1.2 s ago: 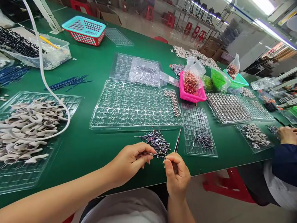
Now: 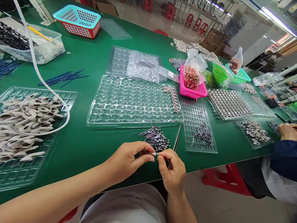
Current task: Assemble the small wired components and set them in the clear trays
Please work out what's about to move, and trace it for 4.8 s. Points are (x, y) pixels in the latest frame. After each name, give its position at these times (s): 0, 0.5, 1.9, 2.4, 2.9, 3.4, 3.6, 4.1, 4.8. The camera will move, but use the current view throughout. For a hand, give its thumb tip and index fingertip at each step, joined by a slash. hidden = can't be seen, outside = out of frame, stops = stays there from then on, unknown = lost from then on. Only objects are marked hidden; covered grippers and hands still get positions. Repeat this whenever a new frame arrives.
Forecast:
left hand: (153, 156)/(154, 156) (153, 159)/(156, 157) (152, 163)/(155, 157) (151, 158)/(152, 156) (139, 149)/(141, 153) (28, 125)/(25, 121) (134, 125)/(136, 119) (179, 111)/(177, 107) (162, 131)/(156, 131)

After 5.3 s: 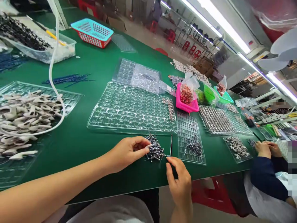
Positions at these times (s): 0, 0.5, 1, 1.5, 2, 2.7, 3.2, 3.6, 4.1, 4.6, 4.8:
white earbud shell: (148, 147) (144, 141) (142, 140) hidden hidden (139, 155) stops
small wired component: hidden hidden (143, 162) (149, 163) (152, 164) (152, 161) (152, 163) (153, 162) (153, 166) (153, 164) (154, 163)
left hand: (151, 150)/(152, 149) (149, 143)/(148, 143) (143, 142)/(146, 140) (140, 152)/(144, 155) (151, 163)/(145, 168) (152, 159)/(147, 165) (149, 161)/(146, 168) (146, 155)/(141, 162) (154, 165)/(147, 170) (153, 163)/(147, 166) (151, 162)/(145, 166)
right hand: (169, 167)/(166, 161) (150, 158)/(147, 160) (150, 163)/(146, 166) (154, 168)/(154, 166) (154, 170)/(155, 165) (155, 168)/(153, 164) (155, 168)/(154, 167) (160, 167)/(158, 166) (157, 170)/(156, 166) (159, 168)/(157, 167) (161, 167)/(159, 166)

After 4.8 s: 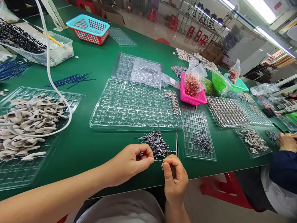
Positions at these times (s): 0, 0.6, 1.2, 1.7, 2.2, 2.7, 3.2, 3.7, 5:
white earbud shell: (142, 154) (151, 153) (152, 154) (151, 154) (153, 156) (154, 157) (156, 158) (157, 159) (157, 161)
left hand: (155, 159)/(149, 164) (153, 156)/(158, 157) (155, 158)/(160, 156) (154, 158)/(157, 154) (153, 159)/(158, 156) (152, 159)/(155, 157) (153, 161)/(156, 158) (153, 162)/(157, 158) (154, 164)/(157, 163)
right hand: (166, 164)/(164, 163) (168, 164)/(168, 162) (165, 164)/(165, 162) (165, 164)/(164, 162) (163, 164)/(162, 162) (162, 163)/(160, 164) (160, 164)/(158, 161) (159, 165)/(160, 159) (159, 165)/(159, 163)

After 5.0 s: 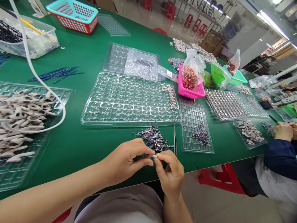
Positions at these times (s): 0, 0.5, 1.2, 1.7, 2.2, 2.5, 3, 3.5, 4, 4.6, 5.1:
white earbud shell: hidden hidden (58, 117) hidden hidden hidden (150, 139) (140, 139) (142, 150) (142, 149) (142, 147)
small wired component: hidden hidden hidden hidden hidden hidden hidden (166, 153) (152, 157) (153, 156) (156, 156)
left hand: (151, 160)/(154, 158) (152, 159)/(154, 153) (43, 121)/(54, 120) (147, 118)/(149, 115) (177, 106)/(176, 103) (175, 102)/(175, 105) (154, 141)/(152, 135) (143, 144)/(146, 144) (155, 156)/(146, 160) (154, 156)/(146, 159) (152, 154)/(145, 158)

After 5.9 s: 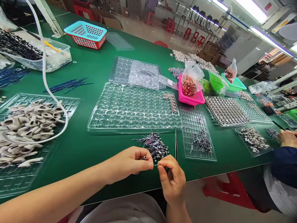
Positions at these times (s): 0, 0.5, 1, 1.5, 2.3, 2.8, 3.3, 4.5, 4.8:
white earbud shell: (145, 157) (144, 154) (144, 153) (151, 154) (151, 153) (150, 154) (152, 157) (156, 161) (157, 161)
small wired component: (156, 165) (158, 162) (161, 160) (161, 158) (158, 158) (158, 160) (159, 161) hidden hidden
left hand: (156, 166)/(149, 168) (154, 161)/(148, 166) (152, 157)/(149, 163) (153, 156)/(160, 157) (153, 155)/(160, 155) (152, 156)/(158, 154) (152, 158)/(157, 157) (154, 164)/(158, 161) (153, 164)/(158, 160)
right hand: (161, 168)/(159, 166) (163, 167)/(162, 167) (169, 165)/(166, 166) (167, 165)/(167, 164) (163, 166)/(162, 164) (163, 166)/(162, 165) (162, 166)/(161, 166) (160, 167)/(159, 162) (160, 167)/(159, 160)

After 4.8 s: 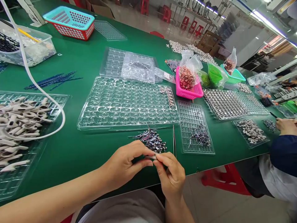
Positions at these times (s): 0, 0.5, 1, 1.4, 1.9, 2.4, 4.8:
left hand: (150, 160)/(155, 157) (149, 161)/(155, 158) (151, 163)/(156, 161) (150, 163)/(156, 159) (154, 162)/(154, 153) (150, 160)/(152, 157) outside

